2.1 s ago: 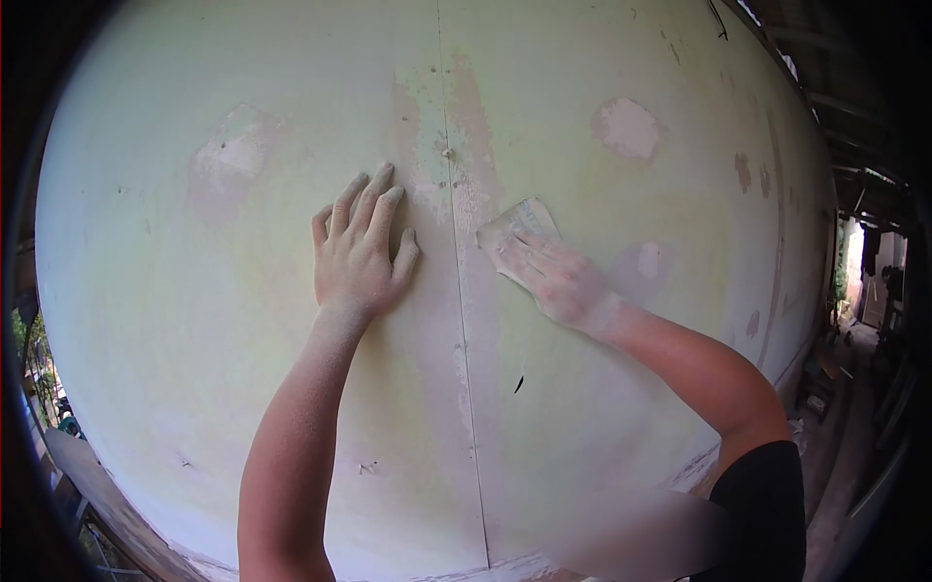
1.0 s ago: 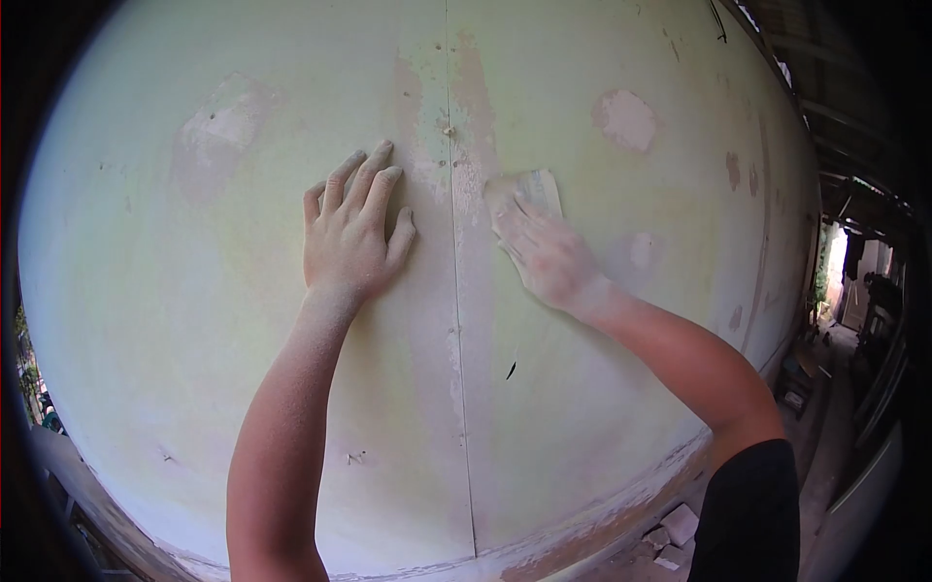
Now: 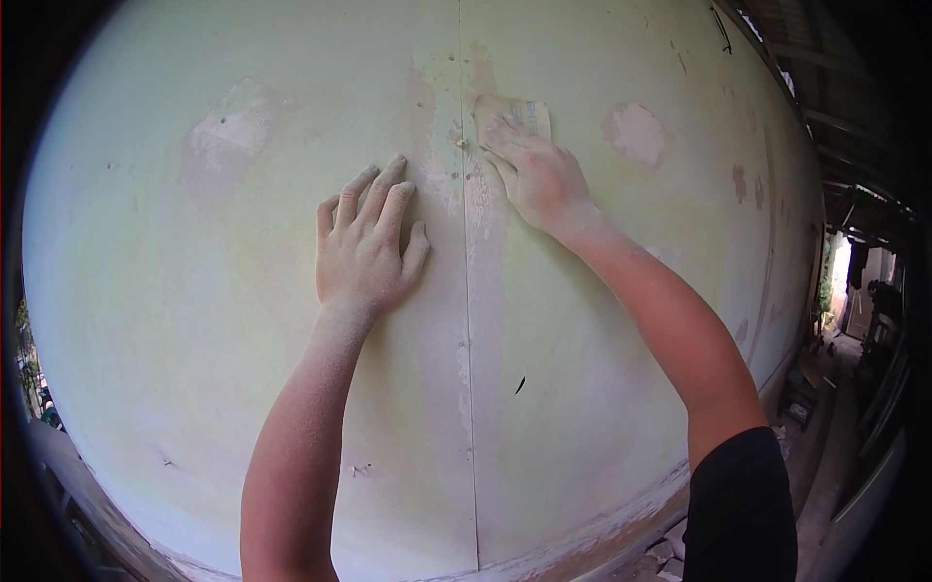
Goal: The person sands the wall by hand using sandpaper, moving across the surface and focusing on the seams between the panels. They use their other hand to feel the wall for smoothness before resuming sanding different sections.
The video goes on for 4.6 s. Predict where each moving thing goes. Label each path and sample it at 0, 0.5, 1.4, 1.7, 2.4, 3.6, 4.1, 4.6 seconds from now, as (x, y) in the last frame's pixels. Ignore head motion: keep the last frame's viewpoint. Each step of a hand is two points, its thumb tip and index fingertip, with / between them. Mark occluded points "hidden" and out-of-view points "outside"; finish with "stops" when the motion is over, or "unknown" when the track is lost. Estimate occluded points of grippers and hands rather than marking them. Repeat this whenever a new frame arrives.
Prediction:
sheet of sandpaper: (513, 128) (516, 161) (560, 152) (529, 138) (540, 229) (398, 129) (397, 63) (403, 60)
left hand: (408, 227)/(403, 187) (404, 229)/(402, 192) (405, 245)/(404, 207) (405, 245)/(404, 207) (408, 258)/(407, 212) (383, 162)/(423, 125) (422, 97)/(432, 63) (438, 89)/(443, 55)
right hand: (498, 157)/(487, 133) (505, 188)/(487, 154) (538, 182)/(532, 149) (499, 169)/(486, 131) (519, 269)/(499, 228) (531, 140)/(545, 100) (535, 144)/(550, 104) unknown

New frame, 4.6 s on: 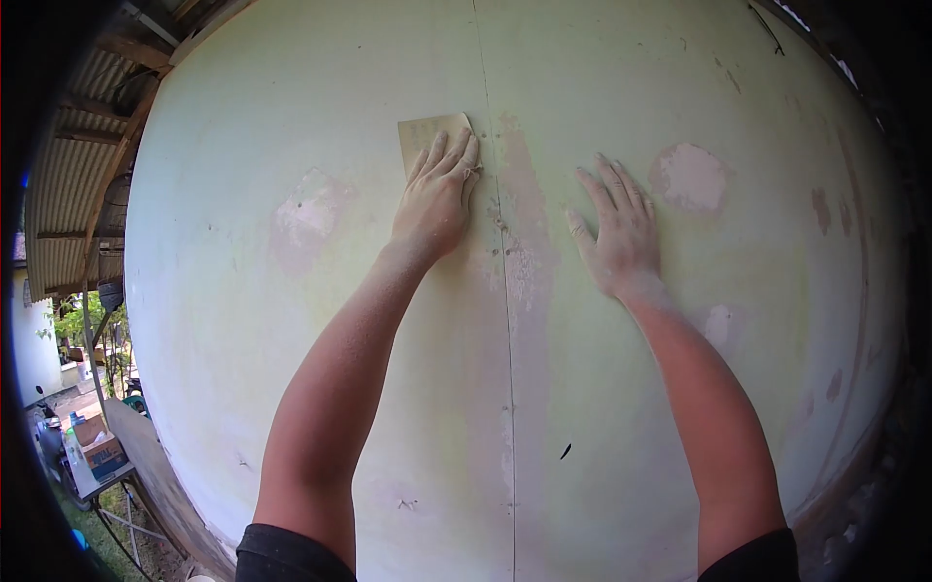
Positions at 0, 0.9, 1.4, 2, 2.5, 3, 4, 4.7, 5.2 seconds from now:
sheet of sandpaper: (435, 147) (451, 185) (448, 196) (438, 211) (468, 145) (471, 149) (447, 215) (459, 265) (415, 138)
left hand: (470, 171)/(473, 134) (469, 227)/(479, 200) (462, 246)/(476, 217) (454, 262)/(467, 236) (488, 179)/(499, 153) (483, 188)/(494, 164) (474, 255)/(479, 227) (487, 307)/(490, 273) (454, 157)/(444, 123)

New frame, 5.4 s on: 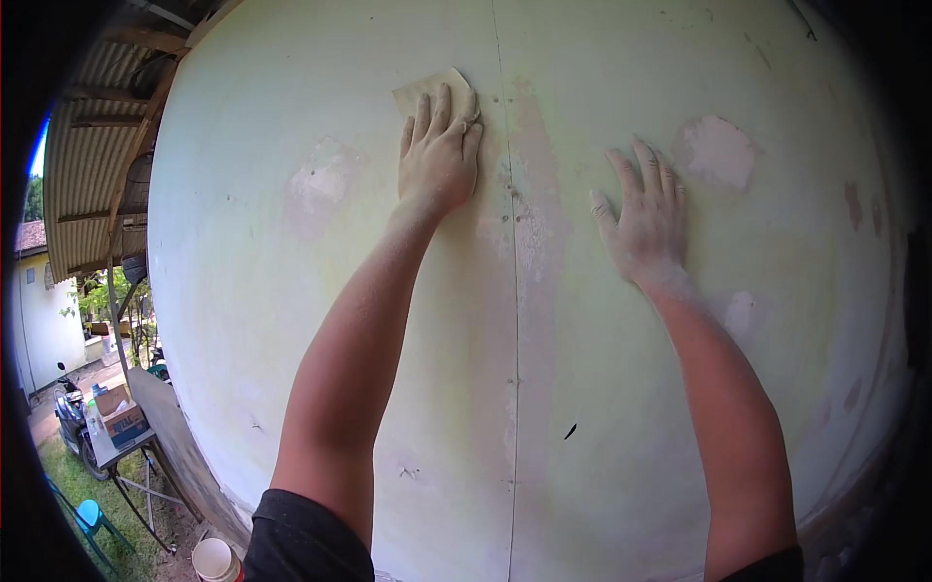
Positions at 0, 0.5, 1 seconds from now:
sheet of sandpaper: (435, 100) (458, 80) (537, 107)
left hand: (479, 130)/(475, 93) (510, 89)/(490, 57) (584, 130)/(582, 102)

